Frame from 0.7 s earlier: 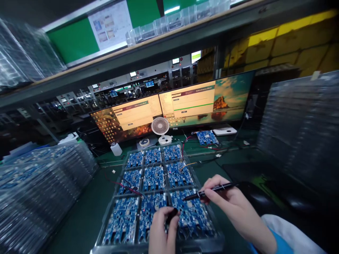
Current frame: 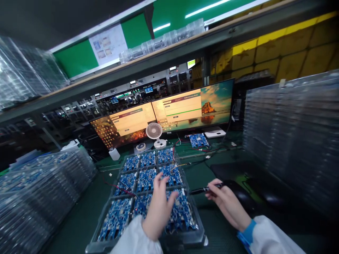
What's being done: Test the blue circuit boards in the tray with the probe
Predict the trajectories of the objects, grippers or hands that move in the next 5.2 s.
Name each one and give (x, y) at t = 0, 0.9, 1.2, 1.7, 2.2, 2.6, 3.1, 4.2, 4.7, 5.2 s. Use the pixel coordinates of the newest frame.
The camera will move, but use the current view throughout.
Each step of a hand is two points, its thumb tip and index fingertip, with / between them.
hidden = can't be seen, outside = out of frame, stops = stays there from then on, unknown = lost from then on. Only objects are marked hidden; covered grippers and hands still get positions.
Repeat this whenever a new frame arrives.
black marker pen: (207, 188) (212, 183) (212, 184) (211, 183) (207, 186) (211, 188) (212, 189) stops
yellow probe cable: (182, 165) (183, 163) (182, 161) (184, 159) (179, 177) (183, 192) (183, 188) (186, 192) stops
red and black power cable: (174, 153) (174, 153) (174, 153) (174, 149) (175, 170) (178, 178) (177, 176) (180, 173) (173, 173) (174, 173)
left hand: (173, 191)/(170, 178) (171, 167)/(172, 164) (175, 163)/(175, 162) (175, 159)/(175, 158) (169, 186)/(173, 189) (176, 205)/(181, 211) (177, 207)/(180, 204) (172, 198)/(176, 190) (159, 194)/(164, 191) (160, 193)/(163, 190)
right hand: (209, 184)/(211, 188) (212, 179)/(213, 182) (212, 179)/(212, 182) (212, 179)/(212, 182) (209, 181)/(210, 184) (212, 181)/(213, 184) (214, 183)/(215, 183) stops

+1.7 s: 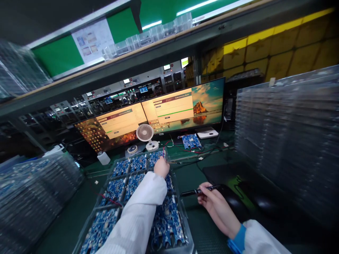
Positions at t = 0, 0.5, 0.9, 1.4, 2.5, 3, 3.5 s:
black marker pen: (200, 190) (196, 194) (200, 197) (201, 197) stops
yellow probe cable: (174, 163) (167, 185) (171, 202) (171, 196) (174, 201) stops
red and black power cable: (164, 152) (163, 177) (166, 185) (166, 183) (169, 179) (162, 179) (164, 179)
left hand: (165, 163)/(165, 161) (156, 196)/(161, 198) (163, 216)/(169, 223) (165, 217)/(169, 215) (160, 208)/(165, 198) (147, 204)/(152, 200) (148, 202)/(151, 198)

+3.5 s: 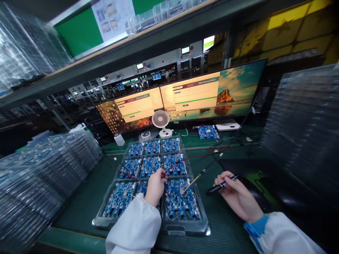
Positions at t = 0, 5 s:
black marker pen: (223, 184) (286, 193)
right hand: (226, 177)/(224, 177) (272, 193)/(269, 181)

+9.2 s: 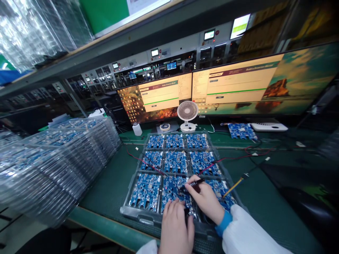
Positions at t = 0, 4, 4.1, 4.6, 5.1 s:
black marker pen: (192, 185) (306, 238) (289, 230) outside outside
blue circuit board: (175, 192) (182, 190) (201, 200) outside (257, 252)
left hand: (185, 216)/(187, 206) (174, 195)/(165, 189) (189, 211)/(176, 197) (216, 213)/(209, 202) (208, 232)/(207, 223)
right hand: (186, 183)/(187, 187) (282, 239)/(264, 225) (274, 240)/(262, 228) outside outside

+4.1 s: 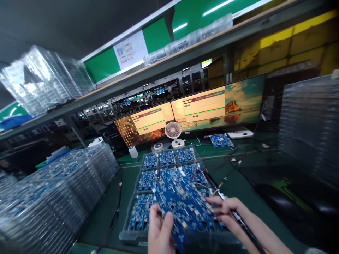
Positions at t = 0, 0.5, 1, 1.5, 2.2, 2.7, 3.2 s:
black marker pen: (233, 210) (237, 226) (267, 211) (243, 196) (238, 209) (246, 204) (270, 205)
blue circuit board: (183, 205) (196, 247) (215, 234) (215, 223) (207, 230) (172, 209) (169, 211)
left hand: (168, 210)/(163, 205) (190, 210)/(187, 204) (183, 225)/(186, 221) (185, 247)/outside (192, 221)/(187, 206) (160, 193)/(157, 186) (161, 190)/(158, 187)
right hand: (225, 219)/(221, 215) (226, 234)/(236, 239) (240, 210)/(258, 219) (229, 198)/(236, 205) (226, 208)/(237, 217) (234, 210)/(235, 208) (256, 204)/(253, 201)

